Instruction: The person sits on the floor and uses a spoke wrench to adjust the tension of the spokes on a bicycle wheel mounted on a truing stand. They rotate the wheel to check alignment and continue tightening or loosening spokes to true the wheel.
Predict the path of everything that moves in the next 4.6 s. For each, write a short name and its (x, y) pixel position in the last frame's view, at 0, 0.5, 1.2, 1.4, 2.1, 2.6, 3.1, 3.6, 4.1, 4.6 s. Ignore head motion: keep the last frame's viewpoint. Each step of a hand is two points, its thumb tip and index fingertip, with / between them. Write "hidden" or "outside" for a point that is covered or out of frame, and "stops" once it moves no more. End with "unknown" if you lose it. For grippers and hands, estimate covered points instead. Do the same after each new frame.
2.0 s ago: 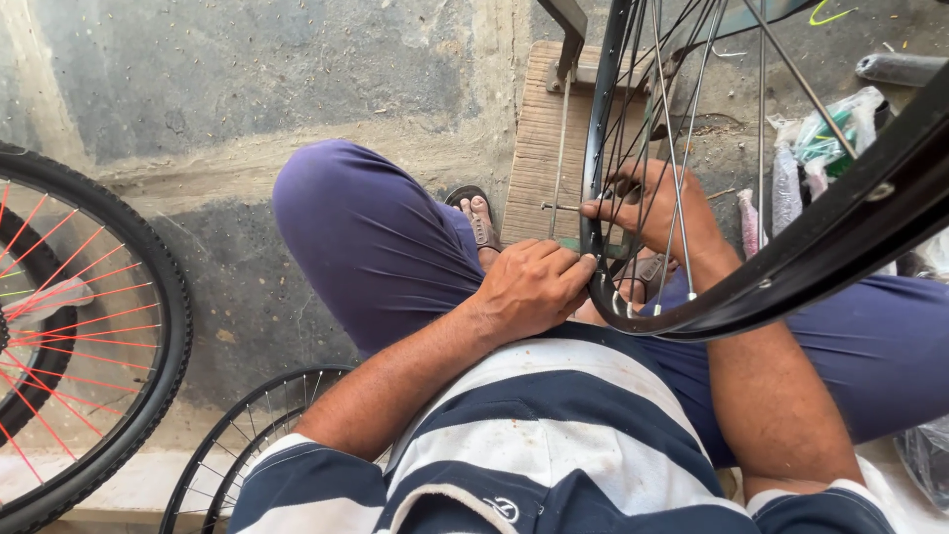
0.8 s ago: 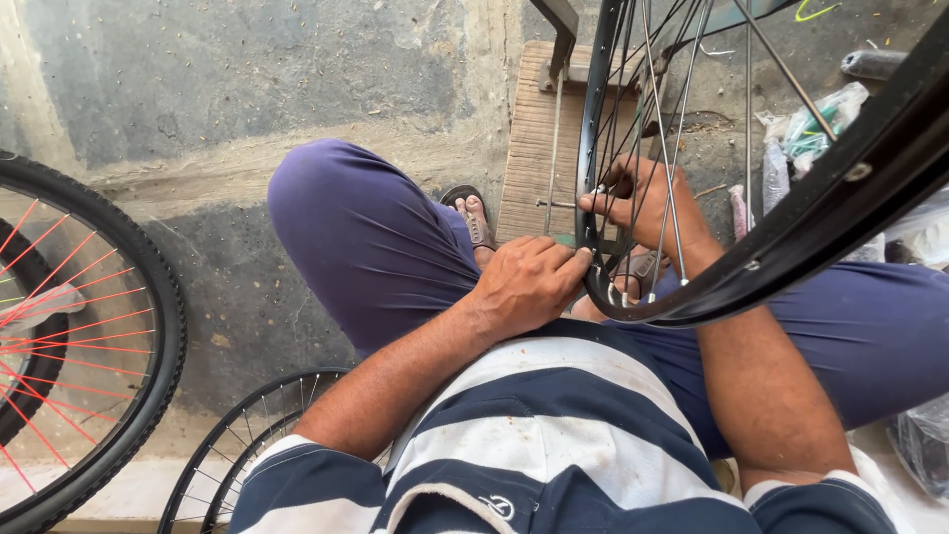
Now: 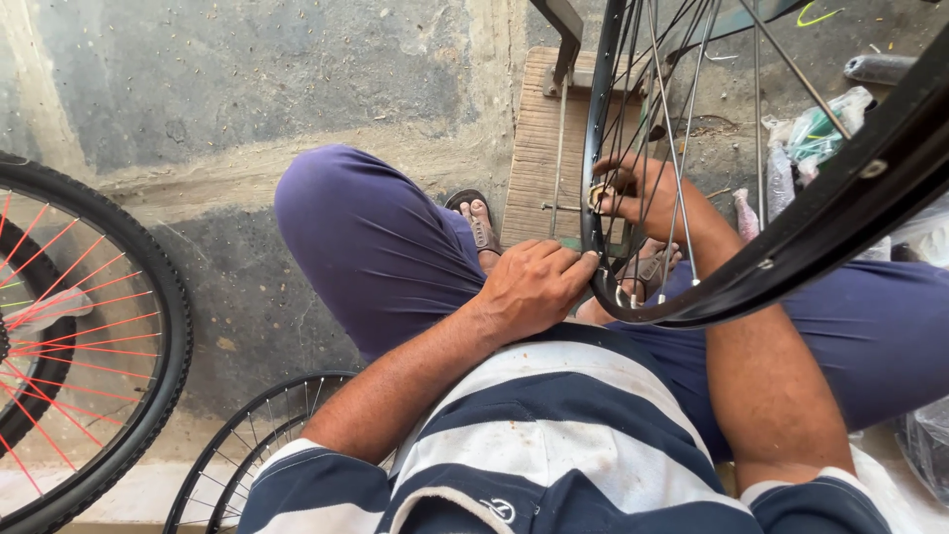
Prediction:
small round metal spoke wrench: (601, 194) (640, 152) (642, 155) (642, 156) (646, 154) (644, 157) (646, 156) (620, 184) (598, 197) (592, 202)
left hand: (589, 282)/(593, 253) (626, 328)/(617, 296) (583, 294)/(587, 264) (581, 293)/(586, 265) (642, 331)/(624, 300) (578, 287)/(581, 265) (595, 308)/(589, 278) (590, 302)/(589, 272) (601, 316)/(595, 286) (612, 321)/(605, 290)
right hand: (601, 205)/(598, 176) (646, 153)/(649, 136) (646, 155)/(653, 141) (645, 156)/(650, 142) (647, 155)/(653, 139) (646, 158)/(653, 139) (651, 157)/(656, 140) (624, 185)/(625, 161) (585, 210)/(598, 190) (570, 213)/(595, 181)

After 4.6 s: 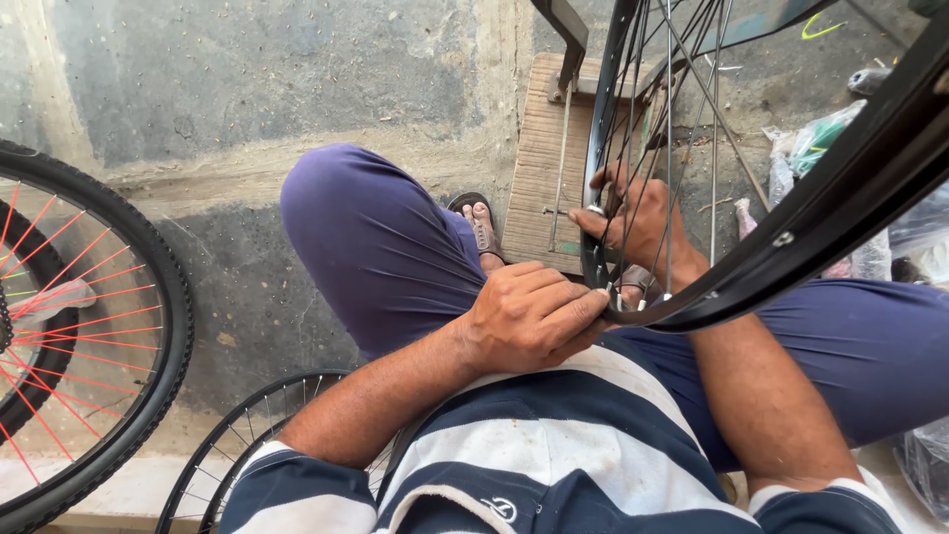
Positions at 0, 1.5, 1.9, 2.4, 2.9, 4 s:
black spoked bicycle wheel without tire: (734, 133) (737, 132) (730, 145) (729, 144) (730, 140) (722, 93)
small round metal spoke wrench: (596, 208) (654, 161) (651, 163) (650, 163) (651, 162) (606, 203)
left hand: (613, 325)/(607, 294) (585, 289)/(590, 263) (581, 297)/(588, 269) (584, 300)/(588, 270) (585, 298)/(586, 268) (616, 319)/(602, 292)
right hand: (574, 218)/(599, 186) (668, 160)/(671, 144) (662, 167)/(667, 155) (663, 169)/(664, 158) (668, 164)/(667, 157) (617, 208)/(607, 184)

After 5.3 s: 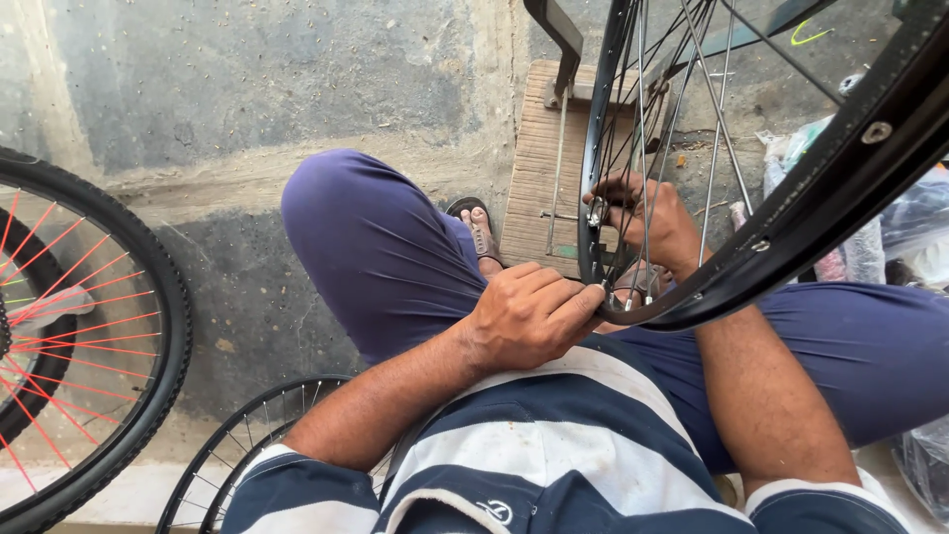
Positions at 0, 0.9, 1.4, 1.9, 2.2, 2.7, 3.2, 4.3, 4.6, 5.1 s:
black spoked bicycle wheel without tire: (727, 133) (724, 140) (724, 134) (723, 136) (723, 133) (723, 137) (721, 146) (730, 108) (731, 77) (741, 96)
small round metal spoke wrench: (598, 211) (591, 213) (598, 201) (599, 198) (594, 199) (637, 164) (641, 167) (609, 205) (628, 199) (633, 207)
left hand: (606, 323)/(598, 288) (602, 321)/(596, 288) (611, 325)/(603, 294) (614, 327)/(608, 292) (616, 325)/(610, 291) (626, 327)/(613, 298) (578, 297)/(582, 273) (593, 283)/(593, 256) (648, 166)/(620, 115) (649, 184)/(632, 134)
right hand: (611, 212)/(594, 195) (590, 222)/(594, 204) (614, 201)/(599, 186) (595, 213)/(599, 184) (595, 209)/(590, 185) (648, 163)/(646, 148) (652, 168)/(653, 153) (620, 210)/(611, 186) (618, 208)/(628, 191) (600, 209)/(616, 192)

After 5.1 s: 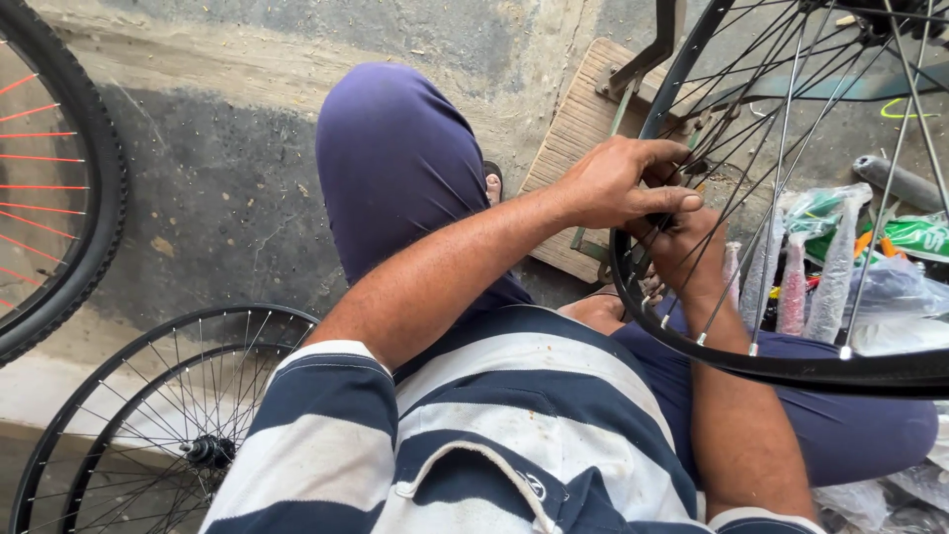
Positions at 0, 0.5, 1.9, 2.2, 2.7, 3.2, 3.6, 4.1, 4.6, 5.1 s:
black spoked bicycle wheel without tire: (808, 148) (807, 148) (777, 191) (771, 187) (788, 191) (787, 195) (787, 193) (766, 198) (801, 201) (790, 194)
small round metal spoke wrench: (657, 221) (647, 222) (644, 209) (647, 207) (634, 224) (635, 220) (637, 219) (626, 216) (649, 195) (681, 185)
left hand: (693, 205)/(681, 150) (693, 204)/(681, 146) (659, 207)/(657, 159) (658, 208)/(653, 157) (668, 210)/(662, 160) (666, 213)/(663, 167) (670, 213)/(663, 168) (659, 211)/(657, 162) (690, 210)/(687, 167) (607, 305)/(624, 283)
right hand: (625, 213)/(644, 202) (653, 220)/(651, 210) (630, 207)/(647, 194) (637, 210)/(652, 197) (627, 224)/(631, 206) (631, 217)/(638, 206) (619, 218)/(644, 218) (600, 217)/(616, 191) (624, 205)/(643, 188) (668, 193)/(690, 180)

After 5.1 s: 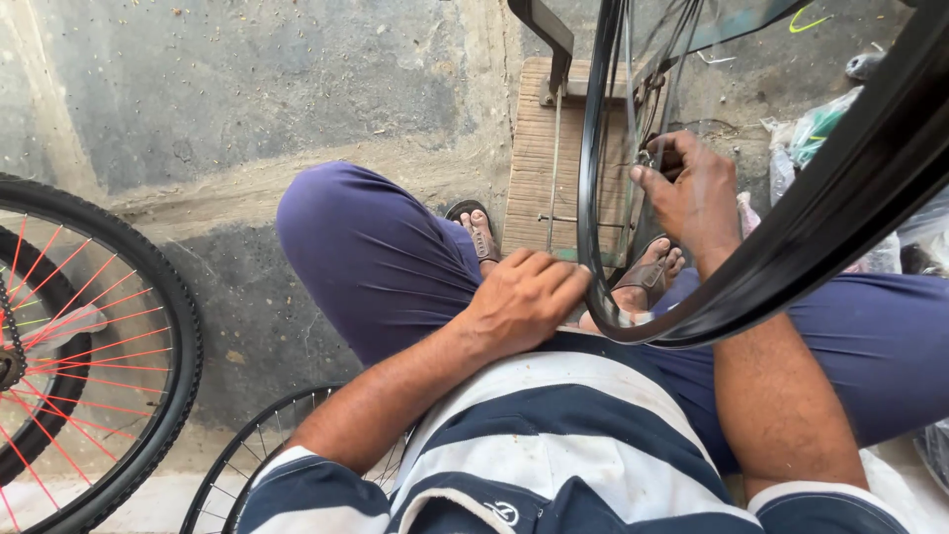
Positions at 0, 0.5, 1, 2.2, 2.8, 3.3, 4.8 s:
black spoked bicycle wheel without tire: (722, 139) (719, 148) (719, 147) (720, 143) (718, 144) (706, 134) outside
left hand: (588, 303)/(593, 278) (585, 305)/(584, 278) (587, 305)/(584, 279) (575, 295)/(582, 275) (533, 267)/(521, 262) (532, 241)/(523, 222) (544, 127)/(517, 124)
right hand: (636, 172)/(654, 152) (639, 172)/(655, 151) (641, 171)/(657, 154) (645, 173)/(658, 155) (650, 172)/(665, 153) (628, 203)/(640, 182) (598, 197)/(606, 155)

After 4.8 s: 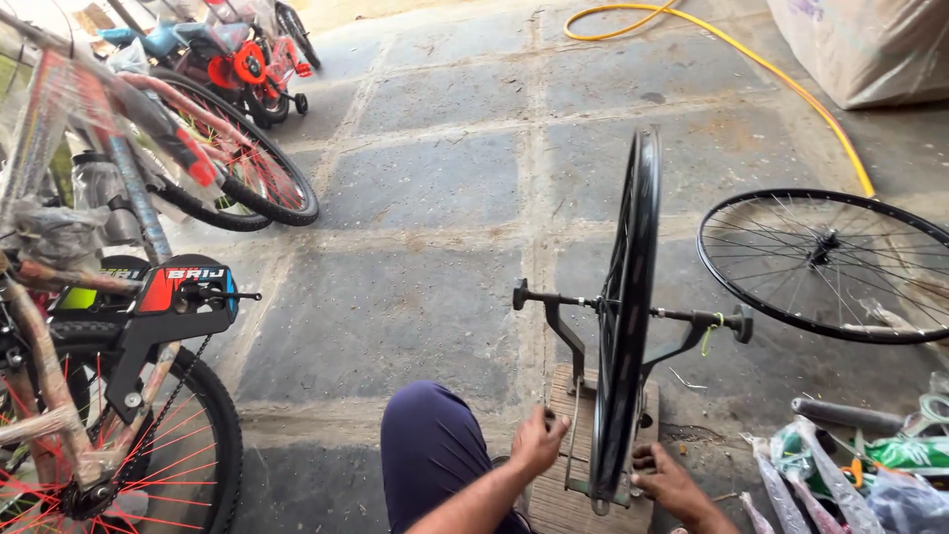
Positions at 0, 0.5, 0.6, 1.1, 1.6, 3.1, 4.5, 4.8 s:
black spoked bicycle wheel without tire: (626, 311) (626, 309) (624, 328) (586, 368) (597, 367) (638, 308) (635, 304) (633, 296)
left hand: (571, 409)/(553, 408) (606, 267)/(626, 249) (589, 351)/(620, 341) (541, 461)/(549, 462) (547, 453)/(557, 453) (576, 427)/(582, 414) (667, 457)/(625, 386) (672, 402)/(626, 312)
right hand: (614, 470)/(619, 442) (595, 500)/(616, 437) (595, 504)/(616, 429) (592, 512)/(621, 451) (587, 514)/(620, 456) (619, 475)/(646, 440) (696, 278)/(708, 263) (688, 275)/(697, 255)

